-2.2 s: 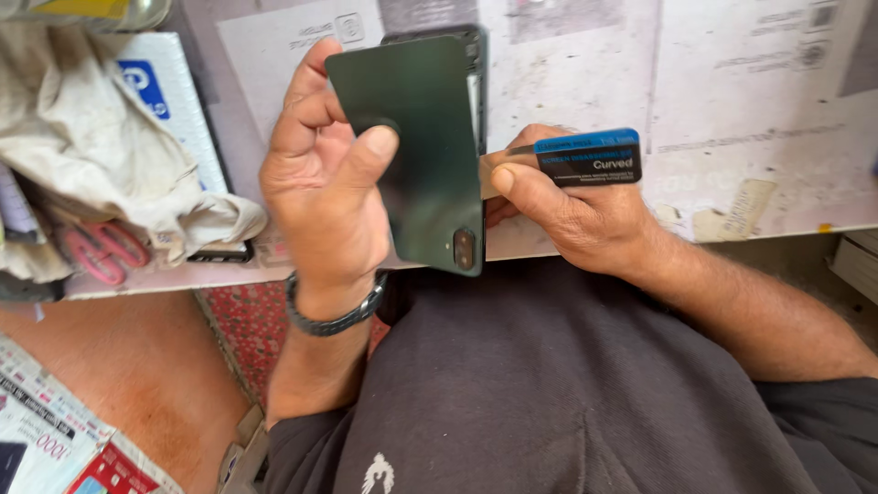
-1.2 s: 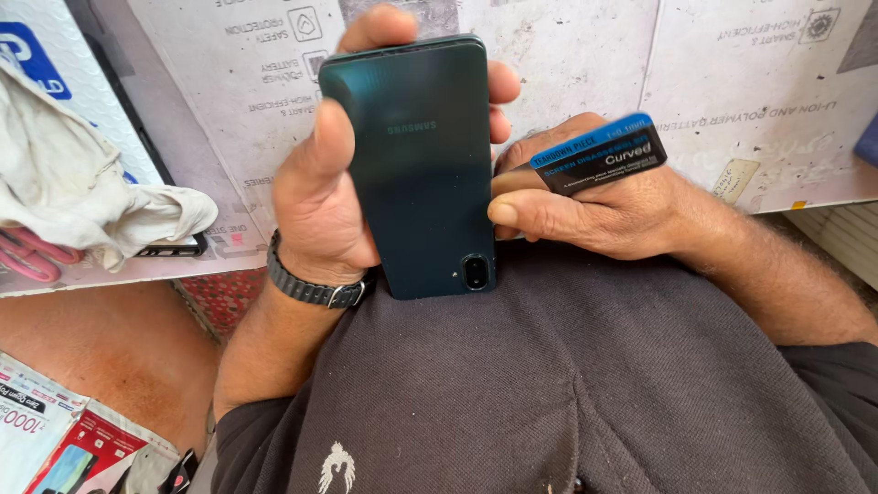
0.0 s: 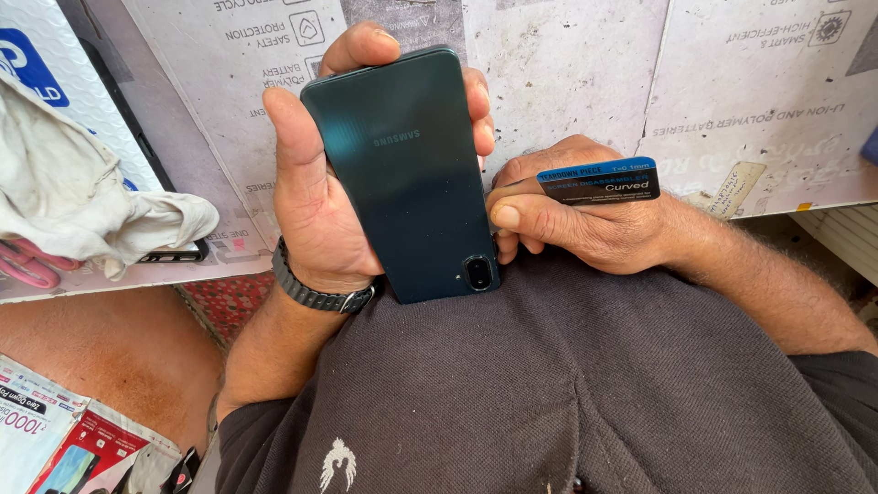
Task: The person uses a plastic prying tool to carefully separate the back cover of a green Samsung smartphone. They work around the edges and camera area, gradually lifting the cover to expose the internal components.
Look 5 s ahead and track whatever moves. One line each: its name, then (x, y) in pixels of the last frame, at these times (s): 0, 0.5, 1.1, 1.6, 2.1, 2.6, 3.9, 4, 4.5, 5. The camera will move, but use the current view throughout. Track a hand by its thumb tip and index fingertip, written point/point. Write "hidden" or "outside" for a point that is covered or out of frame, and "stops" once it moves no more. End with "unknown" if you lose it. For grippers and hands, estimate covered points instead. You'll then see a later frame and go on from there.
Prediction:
green Samsung smartphone: (409, 176) (407, 176) (407, 176) (408, 174) (404, 169) (401, 177) (343, 167) (354, 178) (495, 281) (438, 341)
blue and black prying tool: (573, 185) (576, 190) (576, 199) (576, 205) (580, 203) (584, 221) (590, 117) stops
left hand: (264, 109)/(382, 96) (262, 111)/(379, 101) (265, 116)/(379, 100) (265, 116)/(382, 103) (251, 100)/(372, 88) (290, 133)/(378, 70) (302, 202)/(285, 48) (328, 213)/(302, 50) (498, 386)/(469, 274) (435, 410)/(346, 328)
right hand: (499, 214)/(509, 247) (504, 217)/(510, 248) (504, 226)/(512, 254) (508, 232)/(519, 259) (510, 218)/(509, 243) (504, 234)/(510, 234) (582, 152)/(608, 171) (584, 151)/(634, 149) (543, 260)/(545, 226) (539, 318)/(537, 294)

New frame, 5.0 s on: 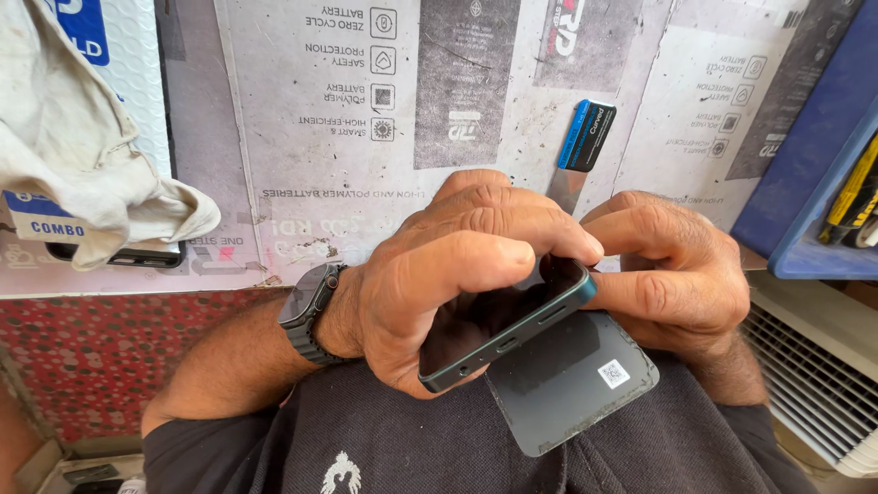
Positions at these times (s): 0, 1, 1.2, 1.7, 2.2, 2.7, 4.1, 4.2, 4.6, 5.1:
green Samsung smartphone: (510, 309) (487, 352) (483, 345) (392, 242) (373, 232) (375, 231) (377, 220) stops
blue and black prying tool: (573, 167) (575, 172) (569, 176) (686, 187) (588, 224) (575, 235) (548, 230) (548, 233) (552, 240) (552, 248)
left hand: (535, 350)/(520, 252) (481, 411)/(464, 411) (503, 371)/(467, 383) (379, 300)/(329, 93) (318, 220)/(326, 137) (307, 209)/(336, 139) (300, 242)/(351, 145) (305, 233)/(349, 142) (305, 234)/(354, 141) (304, 244)/(355, 137)
right hand: (563, 306)/(572, 281) (572, 195)/(591, 133) (571, 196)/(588, 138) (599, 223)/(614, 202) (498, 245)/(520, 222) (486, 254)/(508, 234) (479, 249)/(477, 242) (479, 252)/(477, 243) (485, 257)/(480, 248) (482, 262)/(483, 252)

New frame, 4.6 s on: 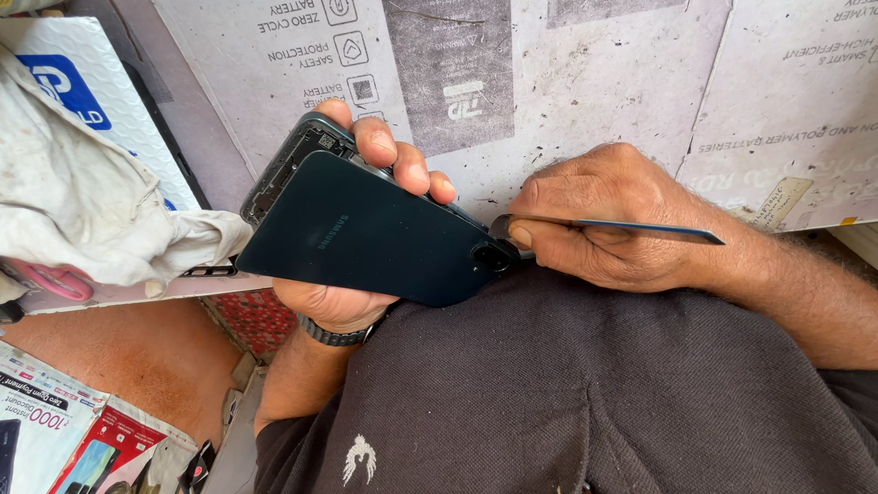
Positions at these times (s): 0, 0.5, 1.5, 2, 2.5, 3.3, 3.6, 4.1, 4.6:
blue and black prying tool: (604, 225) (606, 232) (618, 257) (618, 243) (612, 240) (607, 239) (604, 240) (597, 239) (596, 234)
left hand: (289, 257)/(339, 130) (286, 271)/(333, 130) (294, 261)/(328, 121) (279, 262)/(331, 132) (278, 253)/(333, 134) (278, 231)/(336, 131) (277, 229)/(338, 130) (282, 239)/(347, 125) (285, 233)/(351, 125)
right hand: (518, 244)/(513, 232) (519, 246)/(520, 234) (536, 262)/(542, 253) (528, 256)/(528, 245) (518, 250)/(520, 247) (510, 239)/(513, 238) (507, 235)/(511, 232) (499, 229)/(506, 228) (500, 228)/(506, 226)

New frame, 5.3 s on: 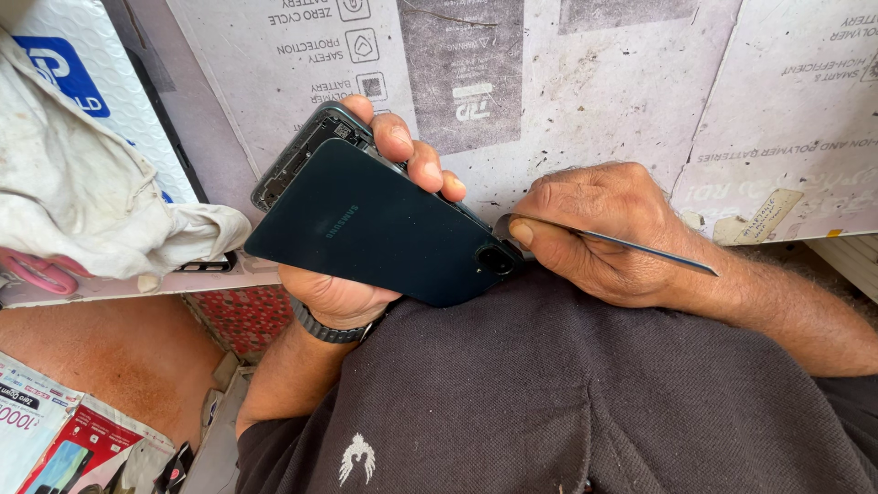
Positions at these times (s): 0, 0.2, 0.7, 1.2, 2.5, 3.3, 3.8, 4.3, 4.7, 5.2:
blue and black prying tool: (606, 239) (608, 241) (608, 252) (610, 253) (613, 270) (620, 249) (614, 252) (612, 252) (606, 247) (601, 234)
left hand: (291, 233)/(361, 131) (295, 228)/(361, 131) (293, 239)/(358, 132) (297, 227)/(358, 130) (290, 227)/(357, 127) (278, 228)/(356, 127) (279, 229)/(359, 131) (284, 229)/(362, 129) (288, 224)/(365, 125) (293, 229)/(379, 118)
right hand: (513, 236)/(514, 224) (514, 239)/(516, 227) (521, 246)/(526, 239) (524, 251)/(525, 240) (537, 268)/(545, 252) (529, 252)/(532, 248) (520, 250)/(525, 248) (517, 246)/(521, 240) (511, 239)/(517, 235) (499, 234)/(502, 227)

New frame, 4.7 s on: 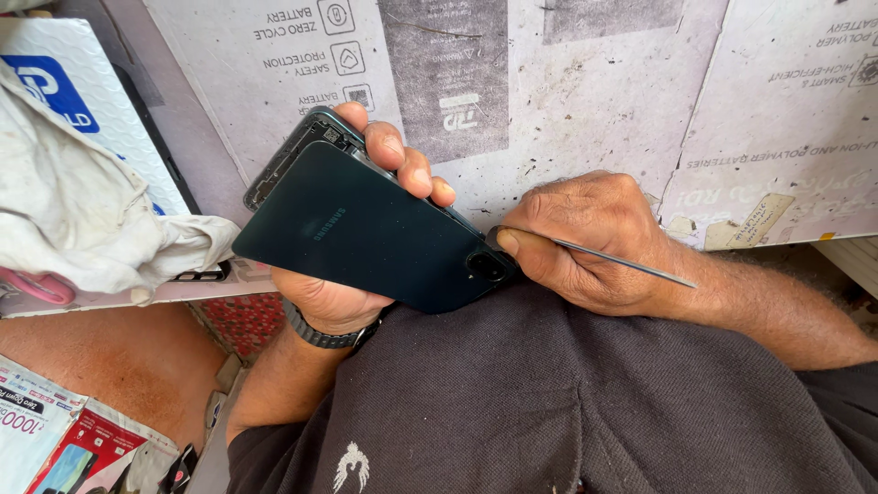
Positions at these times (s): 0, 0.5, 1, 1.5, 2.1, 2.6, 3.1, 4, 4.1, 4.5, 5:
green Samsung smartphone: (370, 221) (379, 224) (415, 294) (369, 248) (329, 231) (365, 230) (401, 229) (510, 258) (506, 256) (501, 252) (505, 267)
blue and black prying tool: (591, 252) (586, 240) (562, 279) (698, 95) outside stops
left hand: (280, 233)/(355, 136) (285, 239)/(369, 128) (347, 241)/(411, 183) (272, 199)/(353, 106) (203, 244)/(264, 114) (235, 264)/(203, 150) (325, 228)/(271, 136) (406, 300)/(393, 257) (437, 300)/(441, 266) (484, 289)/(476, 263) (508, 290)/(477, 272)
right hand: (501, 245)/(506, 241) (488, 241)/(491, 233) (499, 286)/(502, 291) (581, 155)/(581, 171) (484, 312)/(540, 161) (491, 302)/(522, 145) (473, 326)/(632, 146) (531, 320)/(691, 15) (520, 306)/(668, 4) (509, 297)/(621, 17) (513, 294)/(603, 16)

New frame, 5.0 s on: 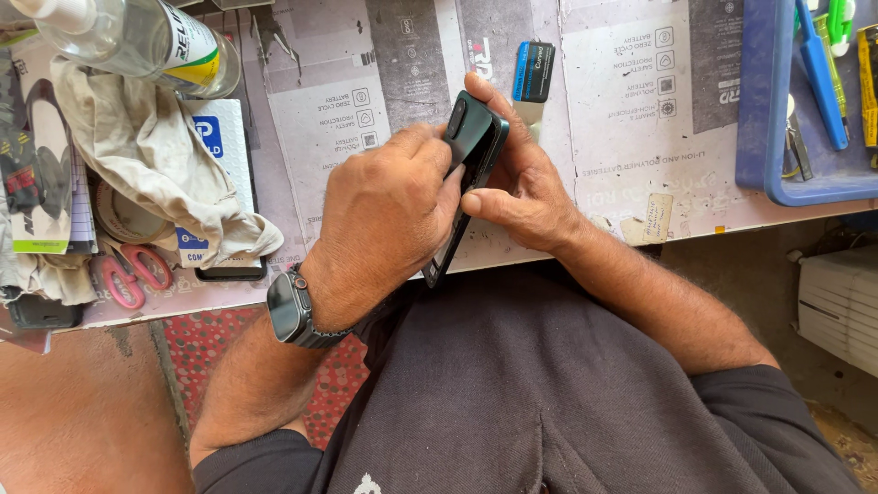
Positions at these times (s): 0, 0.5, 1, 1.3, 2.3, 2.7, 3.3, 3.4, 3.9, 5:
green Samsung smartphone: (458, 181) (455, 187) (458, 185) (457, 186) (457, 192) (461, 202) (466, 199) (465, 195) (495, 189) (488, 172)
left hand: (456, 172)/(442, 167) (450, 173)/(439, 159) (453, 171)/(444, 159) (452, 170)/(442, 159) (443, 163)/(444, 143) (429, 165)/(420, 170) (436, 154)/(432, 155) (442, 161)/(434, 150) (513, 282)/(424, 166) (523, 263)/(418, 114)
right hand: (466, 204)/(481, 85) (461, 205)/(467, 90) (465, 204)/(465, 90) (465, 204)/(467, 91) (469, 209)/(465, 96) (481, 207)/(462, 98) (483, 211)/(470, 98) (488, 216)/(471, 98) (530, 238)/(518, 101) (518, 231)/(517, 87)

